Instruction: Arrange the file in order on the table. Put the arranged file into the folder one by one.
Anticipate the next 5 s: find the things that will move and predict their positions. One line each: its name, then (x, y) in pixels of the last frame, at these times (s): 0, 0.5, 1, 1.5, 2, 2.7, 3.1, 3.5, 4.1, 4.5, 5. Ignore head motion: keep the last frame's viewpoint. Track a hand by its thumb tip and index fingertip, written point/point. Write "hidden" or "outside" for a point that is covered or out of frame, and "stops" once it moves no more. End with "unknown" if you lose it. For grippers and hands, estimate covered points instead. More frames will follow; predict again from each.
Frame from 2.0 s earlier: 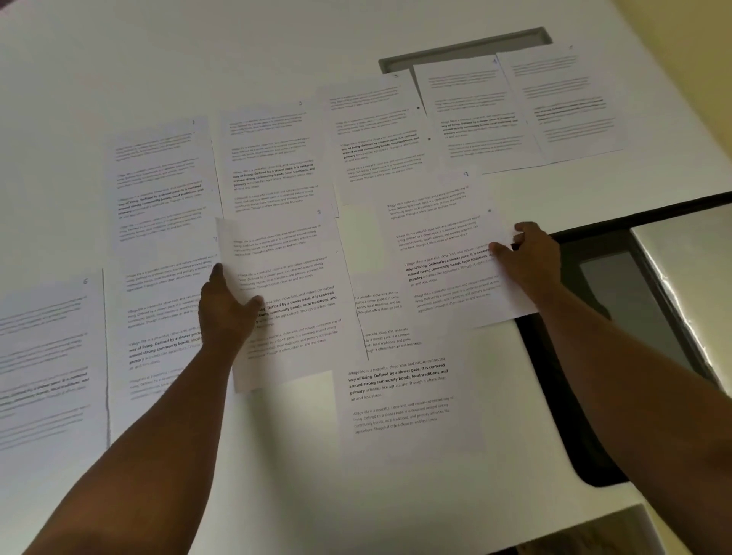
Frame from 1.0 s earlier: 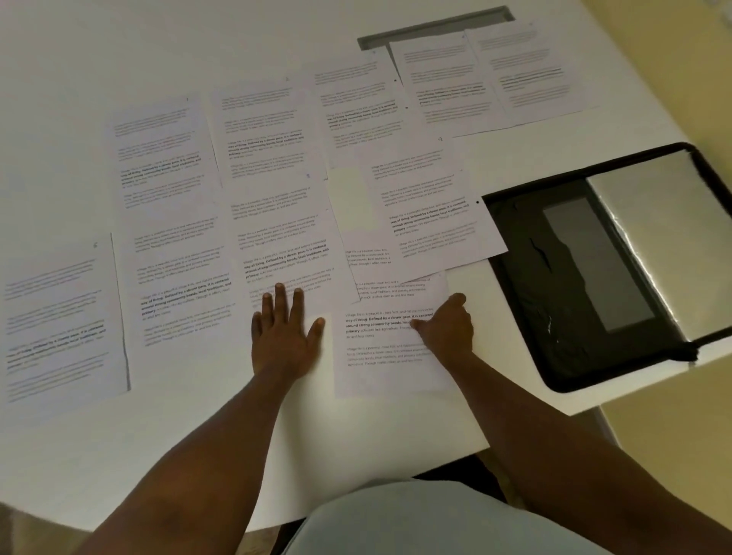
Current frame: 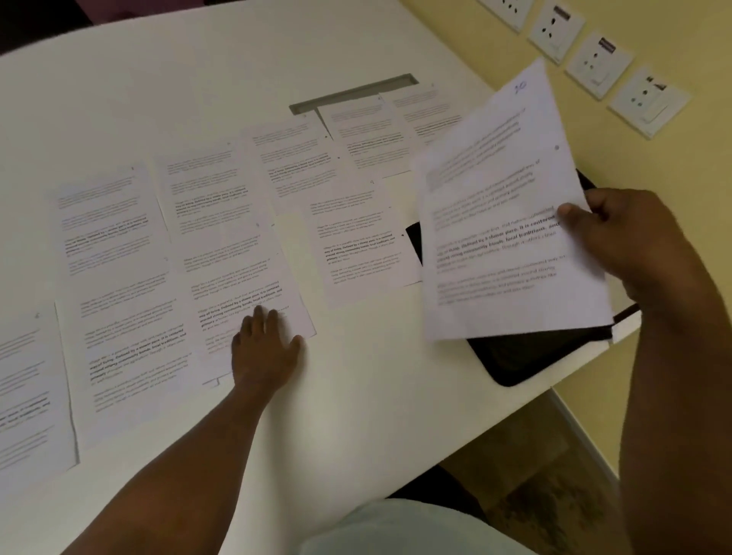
printed sheet numbered 9: (358, 238) (351, 236) (336, 237) (330, 235) (327, 229) stops
printed sheet numbered 10: (507, 223) (434, 191) (415, 198) (409, 200) (404, 196) stops
black zip folder: (538, 349) (538, 349) (538, 349) (538, 349) (538, 349) (538, 349) (538, 349) (538, 349) (611, 250) (622, 260) (670, 337)
clear plastic sleeve: (572, 236) (572, 236) (572, 236) (572, 236) (572, 236) (572, 236) (572, 236) (572, 236) (560, 244) (576, 243) (615, 285)
left hand: (298, 339)/(271, 314) (362, 299)/(342, 277) (351, 306)/(324, 290) (348, 298)/(320, 289) (369, 305)/(336, 291) (398, 357)/(366, 325) (463, 354)/(429, 316) (504, 322)/(480, 306) (481, 314)/(469, 322) (487, 330)/(467, 311) (493, 382)/(468, 355)
right hand: (559, 203)/(557, 224) (477, 185)/(471, 195) (447, 178)/(446, 188) (441, 178)/(454, 184) (445, 230)/(452, 222) (458, 339)/(474, 289) (527, 339)/(544, 296) (615, 288)/(623, 273) (671, 273)/(681, 268) (684, 277)/(679, 271) outside/(730, 324)

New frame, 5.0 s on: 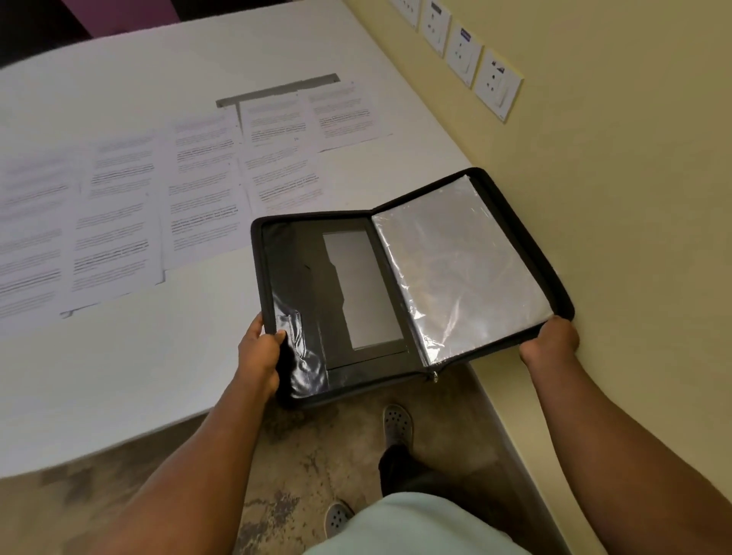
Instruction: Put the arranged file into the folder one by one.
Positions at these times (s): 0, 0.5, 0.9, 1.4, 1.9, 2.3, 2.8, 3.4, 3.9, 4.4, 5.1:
black zip folder: (400, 292) (267, 306) (224, 291) (224, 297) (234, 297) (241, 316) (240, 322) (258, 322) stops
clear plastic sleeve: (460, 266) (319, 280) (265, 258) (249, 263) (248, 261) (252, 274) (242, 277) (232, 278) stops
left hand: (280, 335)/(268, 309) (116, 384)/(104, 359) (70, 354)/(67, 329) (74, 339)/(72, 330) (58, 321)/(66, 314) (57, 343)/(65, 336) (84, 331)/(57, 329) (131, 315)/(112, 301) (24, 267)/(2, 261) outside (18, 200)/outside
right hand: (548, 323)/(547, 306) (383, 331)/(388, 329) (343, 302)/(347, 298) (328, 281)/(335, 289) (332, 260)/(336, 266) (339, 280)/(344, 281) (294, 264)/(315, 252) (235, 277)/(256, 253) (122, 252)/(136, 237) (26, 196)/(44, 183) (41, 198)/(50, 182)

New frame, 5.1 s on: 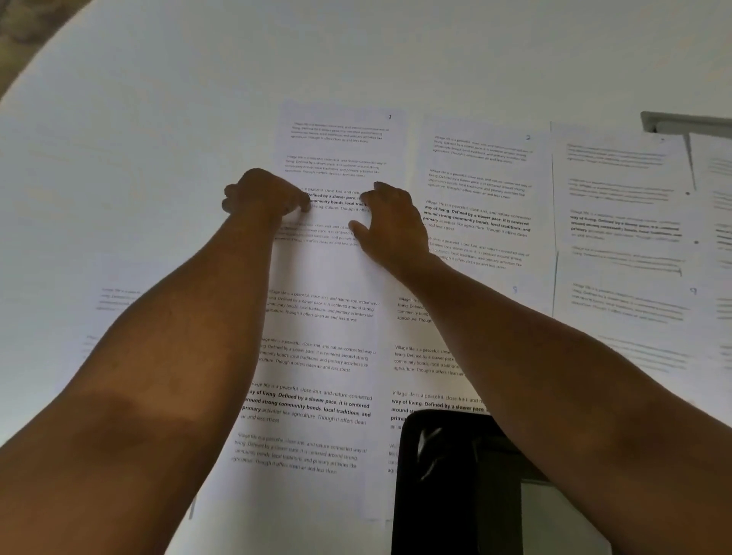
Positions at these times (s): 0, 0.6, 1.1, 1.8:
printed sheet numbered 1: (337, 183) (340, 138) (394, 59) (702, 467)
left hand: (313, 206)/(269, 200) (284, 138)/(284, 128) (271, 82)/(271, 58) (622, 490)/(601, 436)
right hand: (352, 221)/(366, 190) (358, 186)/(398, 155) (488, 109)/(532, 100) outside

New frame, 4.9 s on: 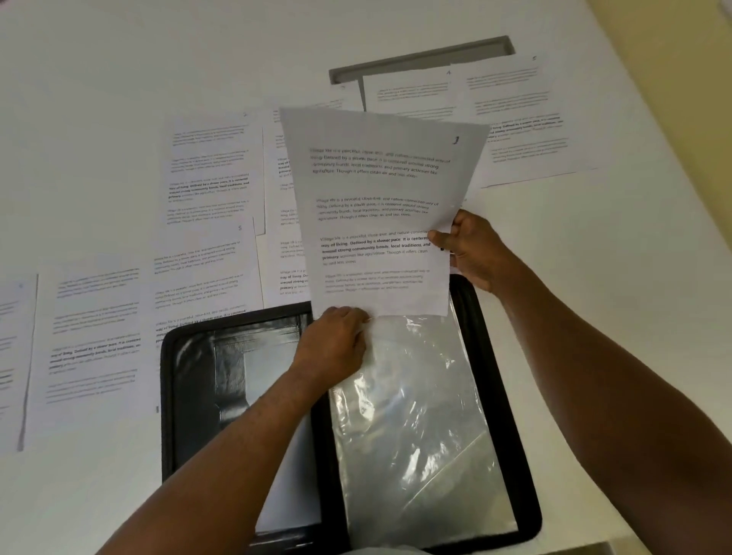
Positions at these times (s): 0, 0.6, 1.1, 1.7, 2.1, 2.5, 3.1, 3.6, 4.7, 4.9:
printed sheet numbered 1: (381, 217) (379, 226) (374, 268) (389, 319) (394, 346) (399, 375) (409, 417) stops
left hand: (363, 331)/(367, 317) (331, 322)/(338, 320) (332, 317)/(341, 312) (340, 317)/(346, 315) (343, 317)/(348, 316) (343, 318)/(346, 316) (344, 316)/(349, 315) (332, 317)/(332, 298) (249, 491)/(219, 445) (247, 496)/(220, 449)
right hand: (425, 236)/(426, 217) (426, 242)/(418, 224) (409, 253)/(406, 252) (406, 264)/(405, 261) (395, 251)/(399, 244) (394, 282)/(393, 281) (383, 307)/(387, 313) (415, 265)/(422, 257) (479, 492)/(493, 485) (480, 495)/(504, 492)

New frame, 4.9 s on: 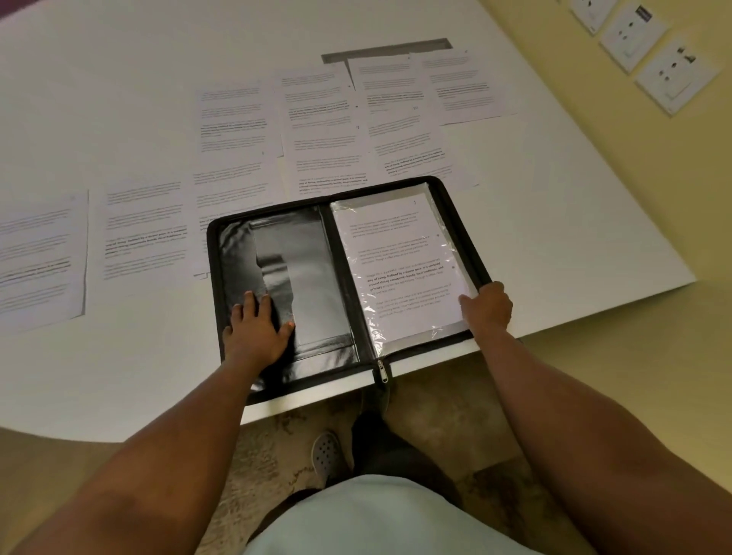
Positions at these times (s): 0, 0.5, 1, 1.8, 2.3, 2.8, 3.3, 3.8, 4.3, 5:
printed sheet numbered 1: (403, 266) (384, 266) (298, 280) (301, 305) stops
clear plastic sleeve: (404, 268) (386, 266) (297, 283) (300, 324) stops
clear plastic sleeve: hidden (420, 256) (420, 256) (420, 256) (420, 256) (410, 265) (408, 283) (415, 292) stops
left hand: (291, 320)/(264, 294) (290, 322)/(268, 297) (272, 273)/(261, 284) (319, 246)/(308, 231) (363, 218)/(349, 195) (370, 202)/(362, 196) (374, 194)/(369, 195) (376, 201)/(371, 195) (233, 128)/(215, 131) (204, 107)/(200, 108)
right hand: (463, 297)/(479, 295) (424, 289)/(429, 295) (266, 358)/(270, 346) (405, 241)/(425, 223) (412, 203)/(429, 192) (398, 183)/(408, 179) (401, 162)/(407, 159) (389, 149)/(393, 148) (300, 121)/(300, 117) (259, 132)/(261, 122)

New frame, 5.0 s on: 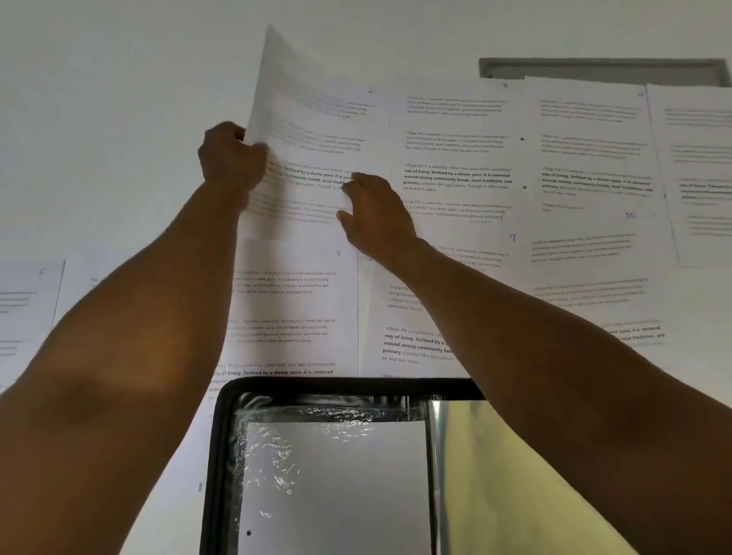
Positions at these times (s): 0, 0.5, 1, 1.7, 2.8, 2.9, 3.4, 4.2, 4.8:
printed sheet numbered 2: (311, 155) outside (472, 311) outside (687, 271) (672, 267) (609, 240) (554, 290) (552, 298)
clear plastic sleeve: (520, 492) (520, 492) (520, 492) (520, 492) (508, 524) (505, 524) (510, 524) (512, 529) (510, 532)
left hand: (261, 149)/(255, 146) outside (382, 324)/(374, 313) (505, 461)/(484, 408) (518, 441)/(503, 434) (516, 435)/(501, 430) (526, 461)/(513, 455) (530, 461)/(522, 454) (501, 452)/(496, 446)
right hand: (341, 211)/(349, 187) (372, 93)/(408, 85) (557, 325)/(552, 320) outside outside outside (658, 311)/(660, 307) (610, 348)/(617, 318) (619, 354)/(613, 318)

